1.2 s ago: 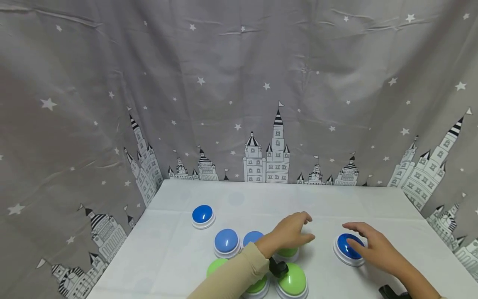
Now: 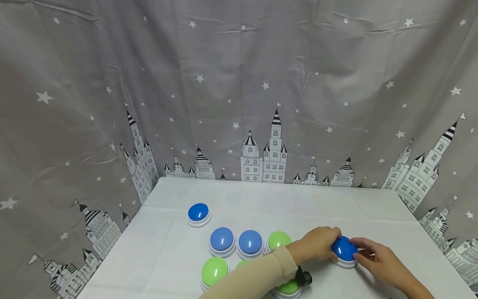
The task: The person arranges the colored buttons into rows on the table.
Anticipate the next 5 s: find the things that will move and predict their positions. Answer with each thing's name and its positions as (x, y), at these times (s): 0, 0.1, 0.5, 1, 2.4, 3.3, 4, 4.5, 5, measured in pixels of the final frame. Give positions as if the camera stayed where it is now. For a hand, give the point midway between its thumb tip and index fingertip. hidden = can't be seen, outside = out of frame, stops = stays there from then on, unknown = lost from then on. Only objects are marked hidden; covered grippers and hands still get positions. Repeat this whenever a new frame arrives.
dark blue button with white base: (344, 251) (343, 253) (333, 262) (325, 275) (319, 283) (315, 284) stops
left hand: (330, 248) (329, 251) (320, 259) (311, 274) (303, 279) (277, 254) (214, 219) (190, 215) (186, 215)
right hand: (340, 247) (339, 249) (331, 258) (323, 271) (315, 276) (291, 250) (233, 225) (212, 216) (200, 215)

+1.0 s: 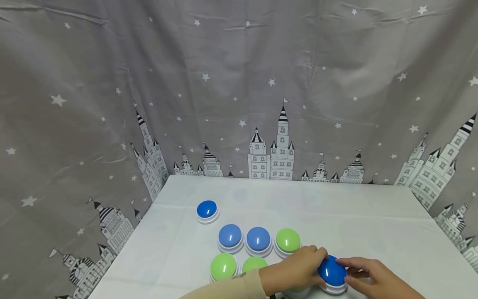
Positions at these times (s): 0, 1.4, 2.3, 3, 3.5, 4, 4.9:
dark blue button with white base: (332, 273) (326, 280) (323, 281) stops
left hand: (319, 271) (311, 276) (285, 251) (221, 216) (199, 212) (194, 212) (197, 209)
right hand: (331, 269) (323, 274) (298, 248) (240, 222) (220, 213) (208, 213) (206, 211)

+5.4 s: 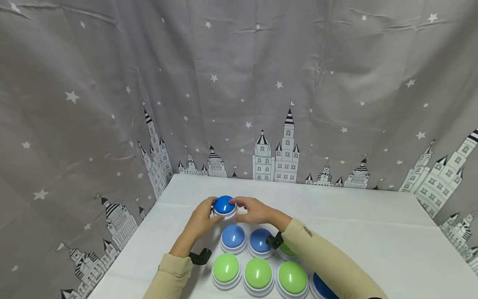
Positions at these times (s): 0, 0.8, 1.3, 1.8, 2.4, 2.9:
dark blue button with white base: (225, 207) (267, 213) (299, 226) (320, 238) (325, 247) (324, 248)
left hand: (212, 206) (252, 212) (286, 224) (305, 236) (310, 245) (309, 247)
right hand: (223, 210) (266, 217) (299, 231) (318, 244) (323, 253) (322, 253)

